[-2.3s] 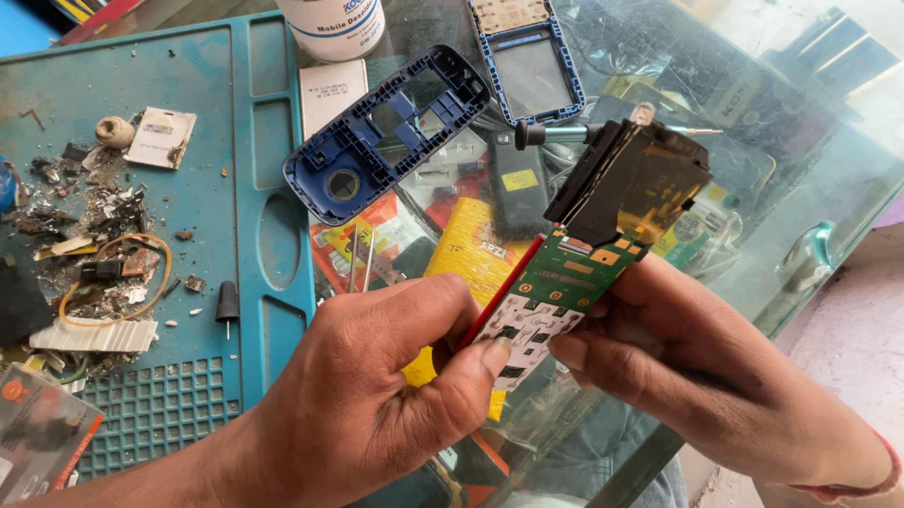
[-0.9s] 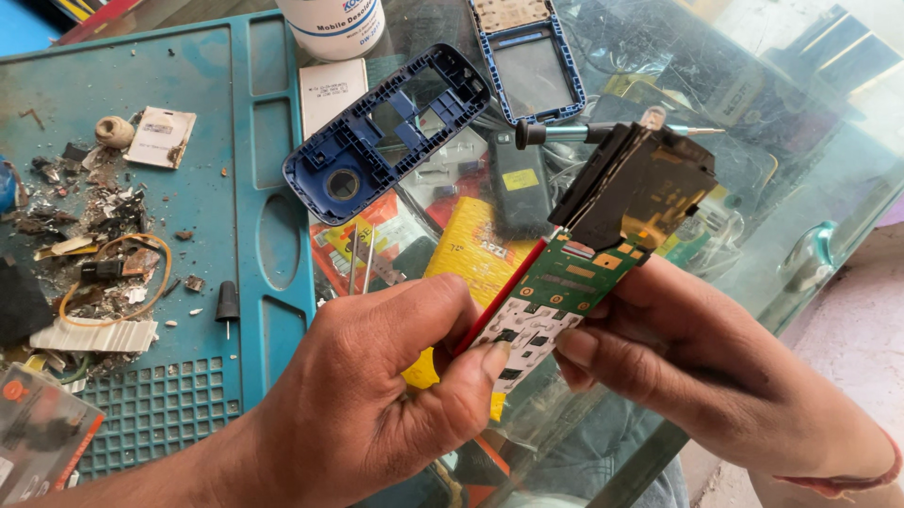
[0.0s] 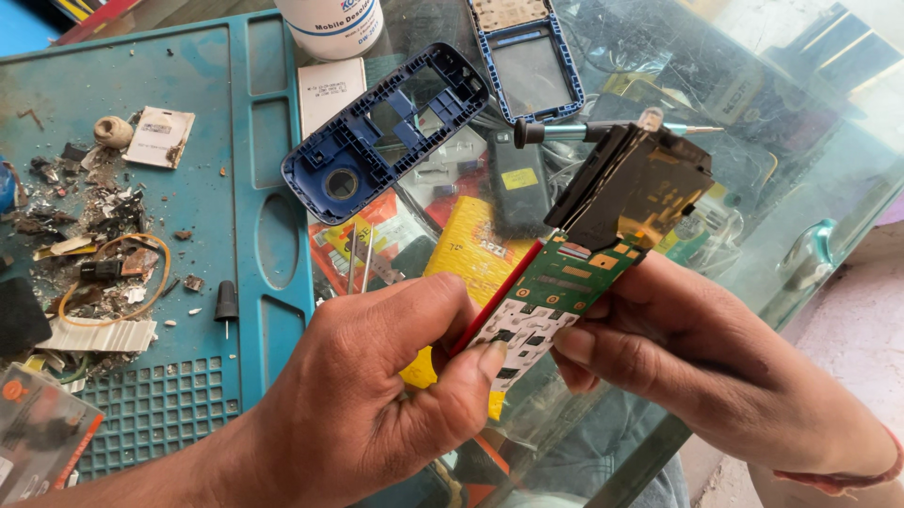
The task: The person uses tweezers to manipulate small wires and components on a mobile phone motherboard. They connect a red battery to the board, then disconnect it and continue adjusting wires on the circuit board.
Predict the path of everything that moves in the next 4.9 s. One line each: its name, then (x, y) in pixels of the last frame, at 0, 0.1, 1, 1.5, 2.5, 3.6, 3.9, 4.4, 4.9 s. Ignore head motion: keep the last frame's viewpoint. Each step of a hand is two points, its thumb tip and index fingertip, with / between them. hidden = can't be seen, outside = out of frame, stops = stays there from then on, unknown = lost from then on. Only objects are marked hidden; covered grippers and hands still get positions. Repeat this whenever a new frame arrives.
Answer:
right hand: (595, 344)/(543, 304) (599, 348)/(546, 296) (591, 351)/(545, 299) (590, 351)/(554, 296) (585, 359)/(533, 278) (590, 357)/(536, 277) (586, 358)/(534, 274) (586, 361)/(535, 289) (579, 378)/(531, 289)

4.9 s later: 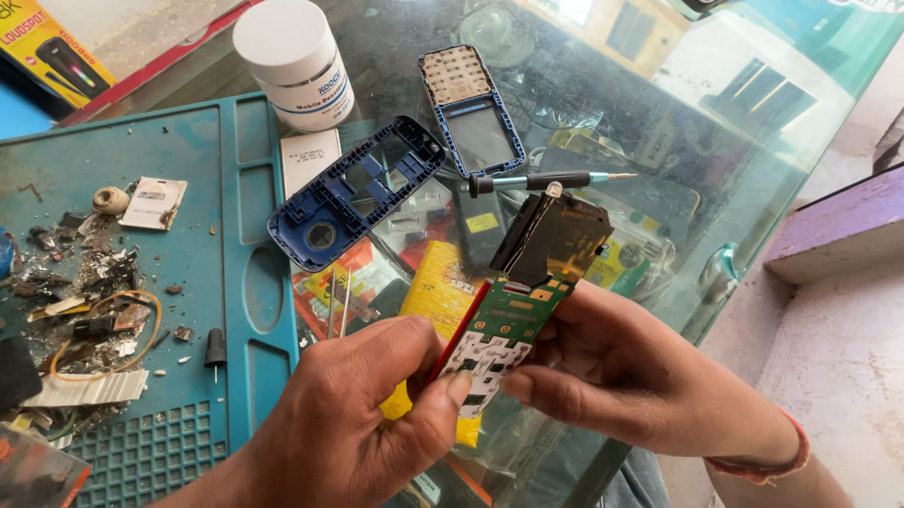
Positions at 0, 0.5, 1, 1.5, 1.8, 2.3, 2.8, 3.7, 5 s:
green phone motherboard: (523, 294) (520, 297) (524, 296) (555, 344) (531, 343) (522, 321) (547, 331) (494, 345) (479, 318)
red phone battery: (463, 326) (462, 331) (462, 332) (469, 360) (457, 360) (440, 349) (401, 357) (194, 366) hidden
metal tweezers: (338, 322) (338, 322) (338, 322) (338, 322) (338, 322) (338, 322) (338, 322) (338, 322) (266, 484)
left hand: (448, 390)/(424, 388) (449, 387)/(425, 390) (447, 391)/(419, 392) (434, 414)/(410, 399) (425, 417)/(408, 393) (446, 426)/(415, 347) (429, 385)/(392, 335) (144, 389)/(146, 346) (314, 413)/(328, 365)
right hand: (531, 389)/(486, 315) (522, 377)/(481, 315) (523, 375)/(491, 327) (550, 419)/(559, 192) (530, 420)/(493, 275) (522, 377)/(490, 289) (544, 394)/(498, 295) (527, 376)/(486, 305) (514, 332)/(469, 297)

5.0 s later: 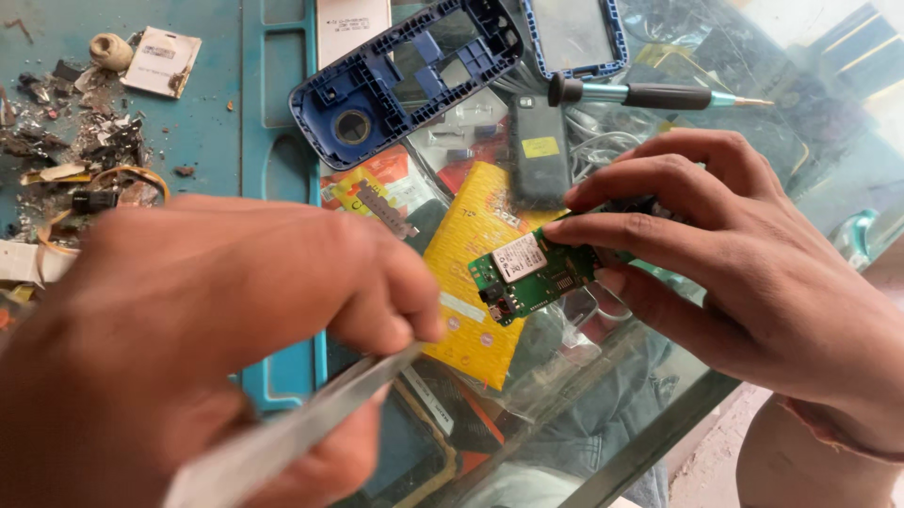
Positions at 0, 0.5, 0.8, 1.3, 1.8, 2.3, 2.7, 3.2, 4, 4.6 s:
metal tweezers: (304, 428) (327, 281) (433, 426) (462, 392) (494, 338) (495, 338) (496, 339) (495, 340) (487, 347) (484, 350)
left hand: (374, 355)/(405, 298) (410, 335)/(402, 303) (437, 448)/(405, 429) (451, 424)/(388, 435) (447, 473)/(401, 452) (452, 466)/(401, 454) (456, 471)/(434, 430) (454, 460)/(460, 383) (443, 452)/(457, 383) (437, 445)/(452, 393)
right hand: (609, 282)/(561, 230) (604, 301)/(567, 227) (607, 297)/(569, 228) stops

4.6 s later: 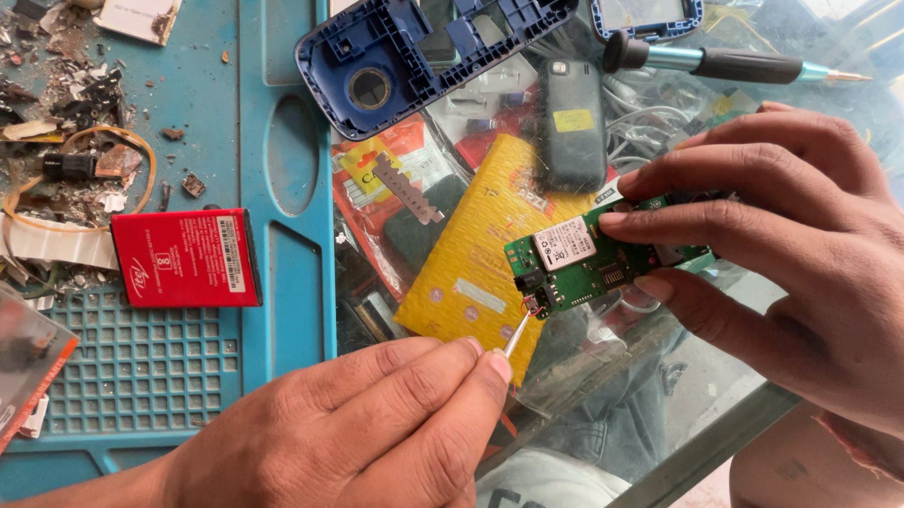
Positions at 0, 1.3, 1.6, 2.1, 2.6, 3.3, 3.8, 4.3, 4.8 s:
green phone motherboard: (613, 251) (617, 218) stops
metal tweezers: (514, 339) (530, 369) (529, 363) (529, 364) (526, 362) (532, 379) (528, 373) (502, 387) (219, 124)
small thin red wire: (531, 305) (560, 334) (554, 333) (552, 325) (548, 330) (555, 349) (544, 350) hidden hidden
left hand: (467, 440)/(486, 386) (471, 414)/(502, 400) (476, 401)/(501, 391) (461, 394)/(498, 388) (460, 395)/(494, 385) (453, 428)/(495, 415) (452, 437)/(486, 416) (373, 431)/(420, 399) (249, 261)/(236, 204)
right hand: (648, 283)/(619, 216) (593, 365)/(589, 308) (586, 341)/(605, 294) (590, 372)/(582, 321) (576, 337)/(598, 295) (611, 339)/(599, 305) (590, 324)/(541, 288) (632, 390)/(543, 336) (629, 392)/(543, 341)

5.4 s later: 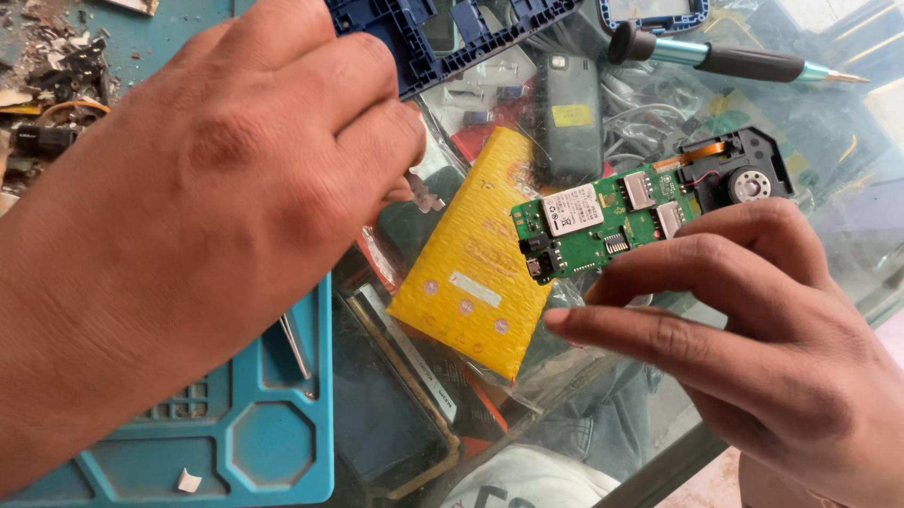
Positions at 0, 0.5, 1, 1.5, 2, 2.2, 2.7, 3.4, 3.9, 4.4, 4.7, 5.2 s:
half razor blade: (421, 192) (418, 202) (426, 211) (432, 207) hidden hidden hidden hidden hidden (580, 405) hidden hidden
left hand: (353, 199)/(380, 146) (394, 217)/(403, 150) (398, 226)/(390, 164) (408, 232)/(385, 164) (472, 358)/(504, 288) (592, 496)/(576, 457) (569, 460)/(565, 410) (554, 419)/(546, 382) (546, 446)/(556, 393) (525, 421)/(553, 368) (516, 388)/(553, 319) (527, 380)/(558, 316)
right hand: (653, 358)/(567, 307) (637, 371)/(565, 315) (610, 352)/(588, 307) (655, 354)/(559, 313) (614, 340)/(588, 302) (611, 330)/(604, 287) (633, 325)/(609, 278) (623, 330)/(611, 283) (633, 348)/(611, 280) (637, 381)/(599, 297) (648, 383)/(595, 314) (638, 388)/(589, 322)

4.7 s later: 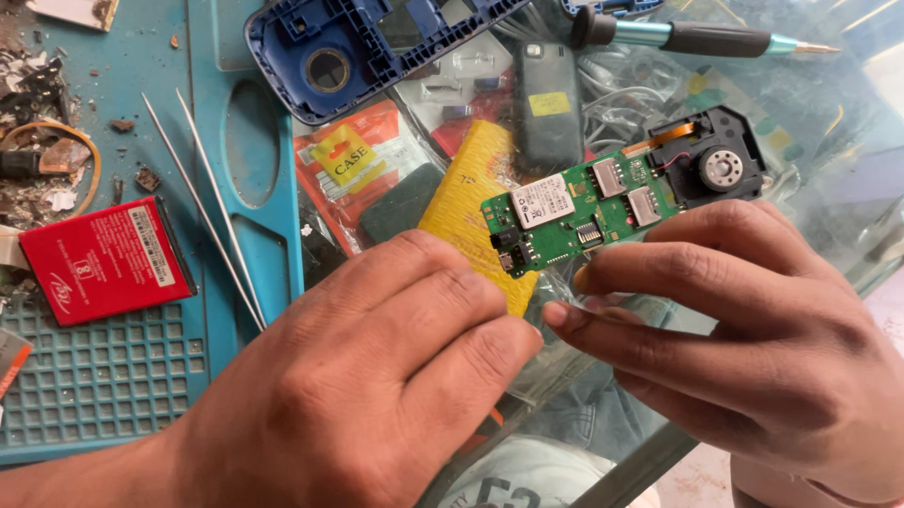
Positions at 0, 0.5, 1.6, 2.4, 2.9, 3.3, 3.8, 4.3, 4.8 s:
left hand: (480, 391)/(511, 319) (490, 383)/(518, 315) (506, 402)/(521, 346) (463, 397)/(501, 314) (492, 387)/(517, 313) (488, 386)/(521, 314) (486, 378)/(516, 312) (490, 395)/(527, 319) (476, 354)/(510, 297)
right hand: (625, 375)/(564, 308) (614, 381)/(558, 317) (608, 379)/(557, 315) (607, 370)/(555, 321) (598, 361)/(551, 326) (602, 351)/(552, 325) (599, 347)/(546, 326) (623, 356)/(561, 333) (629, 350)/(553, 327)

